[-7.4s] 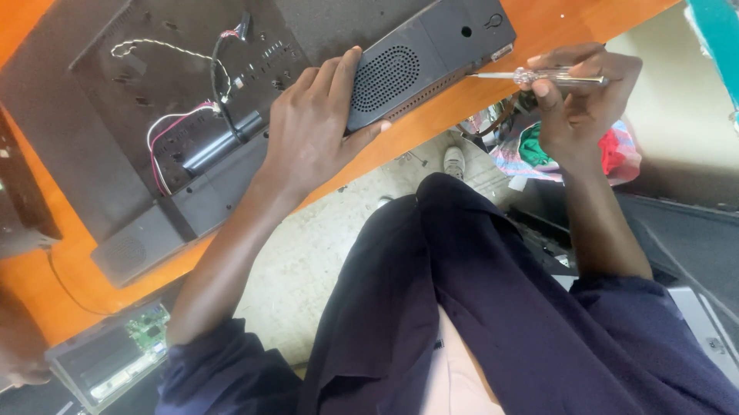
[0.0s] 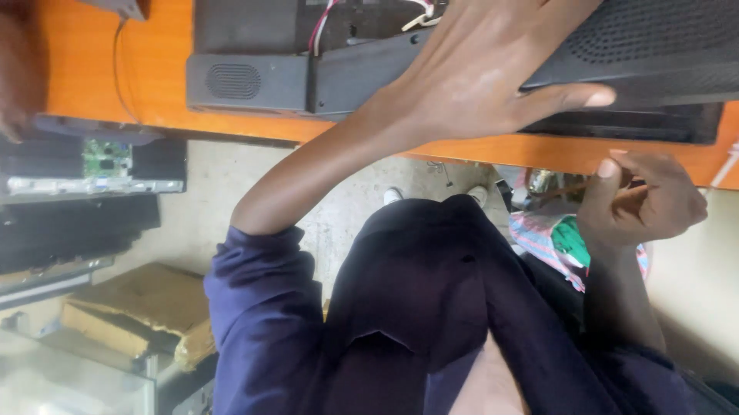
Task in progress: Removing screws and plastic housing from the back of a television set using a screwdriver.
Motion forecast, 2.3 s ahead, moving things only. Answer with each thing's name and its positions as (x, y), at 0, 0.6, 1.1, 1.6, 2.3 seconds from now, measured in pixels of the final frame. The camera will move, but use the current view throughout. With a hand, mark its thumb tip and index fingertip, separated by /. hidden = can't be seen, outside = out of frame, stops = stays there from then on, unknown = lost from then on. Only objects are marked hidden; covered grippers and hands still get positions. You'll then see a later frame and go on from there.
long black plastic speaker housing: (473, 63) (426, 93) (430, 91) (428, 92) (415, 92)
left hand: (610, 102)/outside (570, 153)/(616, 60) (579, 141)/(617, 53) (441, 129)/(423, 93) (352, 125)/(359, 108)
right hand: (613, 159)/(615, 157) (720, 149)/outside (659, 135)/outside (642, 134)/outside (510, 128)/(521, 68)

